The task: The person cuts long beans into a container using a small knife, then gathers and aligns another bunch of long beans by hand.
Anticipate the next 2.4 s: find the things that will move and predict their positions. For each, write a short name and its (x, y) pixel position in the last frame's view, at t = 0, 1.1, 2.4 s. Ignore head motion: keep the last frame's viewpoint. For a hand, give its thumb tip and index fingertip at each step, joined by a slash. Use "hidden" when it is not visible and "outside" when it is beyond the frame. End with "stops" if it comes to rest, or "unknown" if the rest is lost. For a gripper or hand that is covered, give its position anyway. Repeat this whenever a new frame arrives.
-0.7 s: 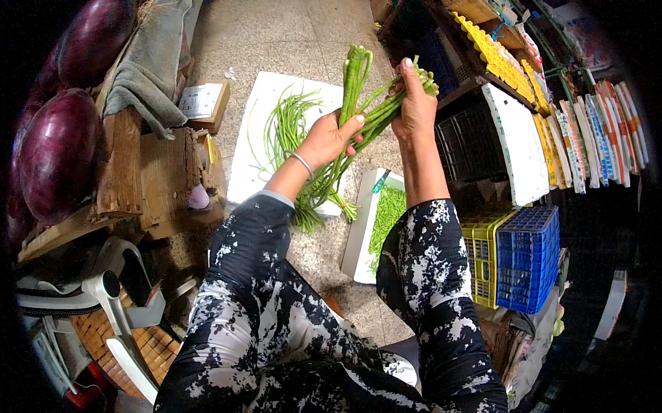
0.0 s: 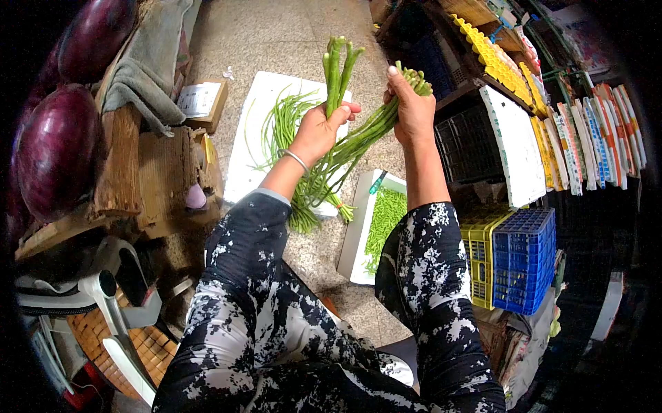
small bunch of long green beans: (334, 99) (345, 104) (355, 109)
left hand: (348, 106)/(356, 110) (362, 108)/(351, 134) (366, 121)/(363, 124)
right hand: (390, 71)/(391, 77) (381, 69)/(378, 68) (382, 79)/(375, 77)

